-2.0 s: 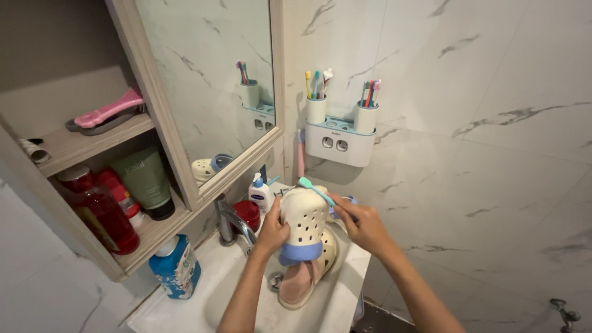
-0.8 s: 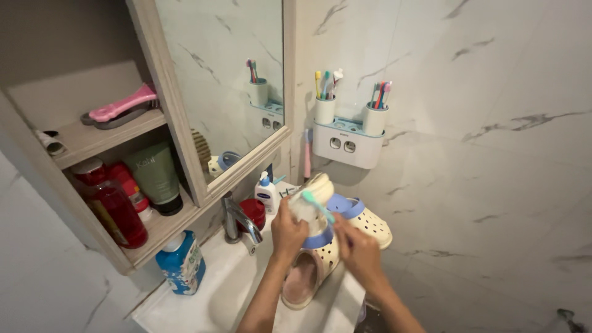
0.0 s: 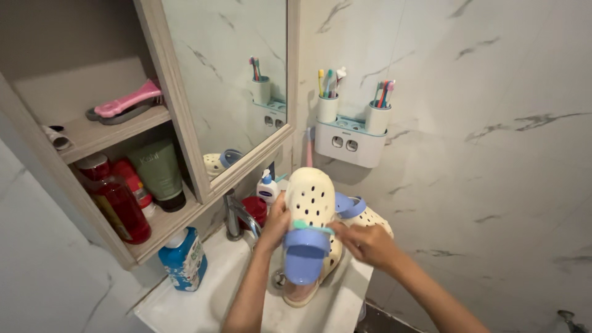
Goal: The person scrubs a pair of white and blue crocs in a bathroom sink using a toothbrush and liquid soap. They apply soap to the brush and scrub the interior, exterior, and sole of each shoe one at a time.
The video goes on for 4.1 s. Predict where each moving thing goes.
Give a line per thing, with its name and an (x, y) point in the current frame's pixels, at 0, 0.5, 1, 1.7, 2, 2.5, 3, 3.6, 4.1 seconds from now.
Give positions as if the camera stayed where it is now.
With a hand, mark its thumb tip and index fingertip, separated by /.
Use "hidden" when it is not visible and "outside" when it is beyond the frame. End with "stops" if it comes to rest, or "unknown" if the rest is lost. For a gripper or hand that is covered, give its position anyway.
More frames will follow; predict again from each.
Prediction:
cream croc with blue strap: (308, 225) (308, 222) (312, 221) (303, 212) (296, 212) (302, 219) (302, 218) (300, 218) (304, 224)
teal toothbrush: (319, 228) (338, 210) (351, 203) (338, 236) (336, 238) (344, 189) (342, 192) (332, 209) (338, 197)
left hand: (296, 208)/(300, 191) (295, 198)/(300, 186) (297, 195)/(304, 186) (288, 192)/(302, 189) (288, 187)/(303, 182) (288, 186)/(306, 181) (283, 185)/(302, 178) (282, 189)/(294, 184) (291, 195)/(299, 183)
right hand: (346, 228)/(338, 219) (352, 222)/(348, 218) (357, 221)/(361, 225) (352, 234)/(351, 236) (349, 235)/(345, 229) (352, 209)/(350, 198) (352, 221)/(351, 215) (346, 226)/(342, 213) (349, 218)/(345, 204)

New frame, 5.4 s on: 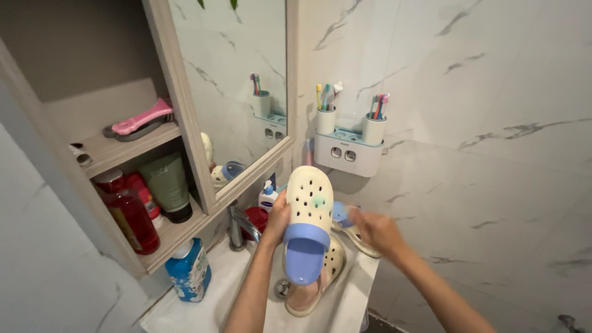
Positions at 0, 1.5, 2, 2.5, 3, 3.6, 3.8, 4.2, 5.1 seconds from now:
cream croc with blue strap: (308, 224) (304, 199) (302, 204) (309, 223) (306, 216) (306, 209) (307, 209) (309, 212) (321, 205)
teal toothbrush: (337, 208) (337, 247) (332, 249) (345, 237) (347, 241) (354, 243) (352, 234) (355, 239) (358, 232)
left hand: (294, 203)/(298, 189) (283, 198)/(276, 190) (281, 205)/(272, 198) (293, 198)/(305, 187) (288, 200)/(300, 191) (281, 196)/(294, 186) (284, 196)/(296, 189) (287, 198)/(299, 190) (296, 204)/(306, 190)
right hand: (353, 222)/(353, 220) (360, 261)/(357, 249) (353, 258)/(351, 243) (356, 256)/(355, 243) (360, 271)/(360, 256) (360, 261)/(361, 250) (360, 251)/(360, 239) (363, 254)/(363, 243) (370, 251)/(372, 234)

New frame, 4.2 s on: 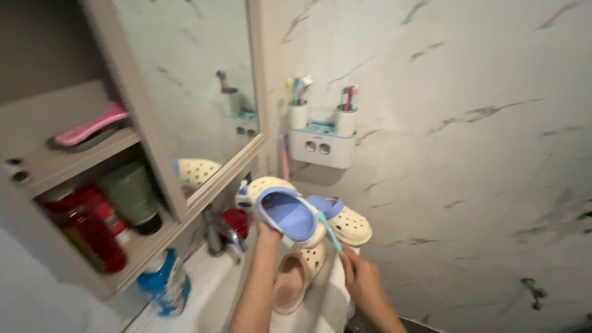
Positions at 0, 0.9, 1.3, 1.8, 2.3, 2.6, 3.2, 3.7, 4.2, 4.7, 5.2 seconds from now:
cream croc with blue strap: (286, 210) (298, 202) (301, 198) (303, 201) (310, 202) (304, 208) (305, 206) (305, 204) (303, 205) (310, 209) (296, 216)
teal toothbrush: (332, 235) (334, 228) (350, 229) (351, 217) (340, 235) (340, 243) (336, 240) (351, 221) (341, 232) (357, 207) (348, 236)
left hand: (263, 198)/(274, 189) (272, 203)/(282, 189) (277, 201)/(286, 188) (288, 202)/(293, 194) (294, 209)/(301, 200) (294, 212)/(301, 204) (296, 217)/(303, 209) (295, 219)/(301, 208) (290, 217)/(297, 206) (286, 219)/(292, 210) (275, 216)/(271, 209)
right hand: (341, 249)/(340, 237) (347, 246)/(349, 229) (354, 247)/(352, 232) (356, 234)/(356, 221) (352, 243)/(352, 229) (360, 243)/(358, 230) (356, 246)/(351, 232) (361, 235)/(356, 222) (360, 236)/(357, 222) (363, 233)/(364, 221) (359, 248)/(357, 240)

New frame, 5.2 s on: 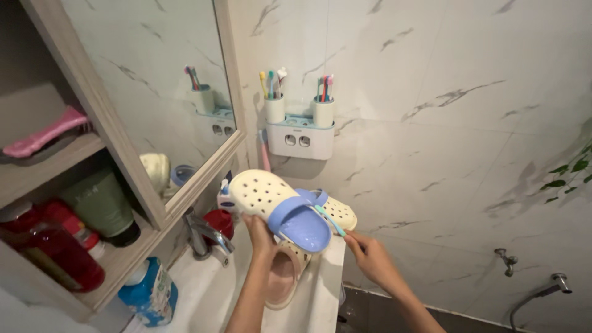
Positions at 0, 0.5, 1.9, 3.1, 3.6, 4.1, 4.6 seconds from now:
cream croc with blue strap: (280, 208) (290, 238) (280, 272) (280, 256) (287, 250) (289, 250) (285, 259)
teal toothbrush: (334, 223) (319, 221) (319, 249) (314, 230) (318, 240) stops
left hand: (259, 210)/(255, 203) (271, 226)/(268, 211) (262, 266)/(261, 238) (285, 256)/(270, 229) (280, 253)/(266, 226) (279, 251)/(264, 231) (268, 250)/(266, 229)
right hand: (345, 233)/(343, 227) (331, 246)/(322, 240) (328, 258)/(325, 252) (318, 259)/(319, 250) (323, 264)/(326, 260) (323, 261)/(326, 265) (326, 263)/(324, 256)

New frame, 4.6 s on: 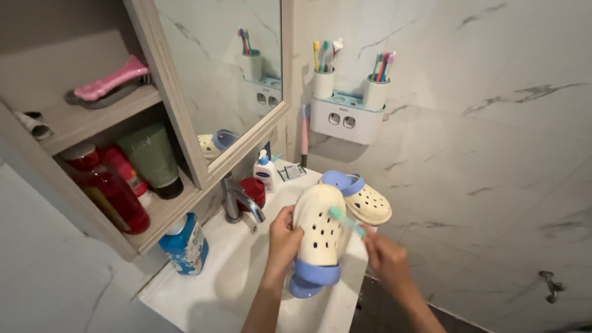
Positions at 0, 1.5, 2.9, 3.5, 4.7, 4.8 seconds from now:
cream croc with blue strap: (318, 239) (304, 228) (309, 233) (309, 236) (311, 233) (309, 231)
teal toothbrush: (352, 225) (336, 256) (343, 231) (364, 224) (346, 216) (329, 241)
left hand: (303, 227)/(303, 206) (287, 206)/(287, 193) (297, 212)/(298, 200) (296, 215)/(296, 199) (296, 212)/(294, 194) (295, 212)/(292, 193)
right hand: (358, 251)/(358, 244) (347, 263)/(343, 253) (360, 246)/(358, 229) (379, 238)/(377, 224) (362, 239)/(361, 227) (352, 245)/(354, 238)

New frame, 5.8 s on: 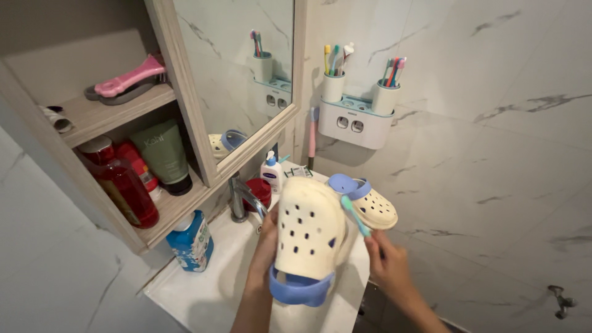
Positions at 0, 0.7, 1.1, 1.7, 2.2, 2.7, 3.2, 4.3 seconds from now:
cream croc with blue strap: (308, 240) (306, 247) (297, 225) (292, 210) (331, 251) (397, 287) hidden hidden
teal toothbrush: (358, 220) (333, 216) (336, 235) (341, 253) (342, 218) (428, 255) (415, 263) (244, 181)
left hand: (292, 213)/(296, 197) (291, 225)/(301, 213) (288, 204)/(300, 195) (269, 195)/(276, 188) (322, 238)/(306, 209) (319, 254)/(321, 249) (316, 244)/(319, 245) (263, 236)/(271, 235)
right hand: (367, 239)/(366, 239) (350, 244)/(351, 245) (346, 260)/(344, 261) (349, 268)/(352, 281) (345, 249)/(349, 216) (413, 282)/(425, 273) (404, 265)/(410, 266) (234, 198)/(240, 195)

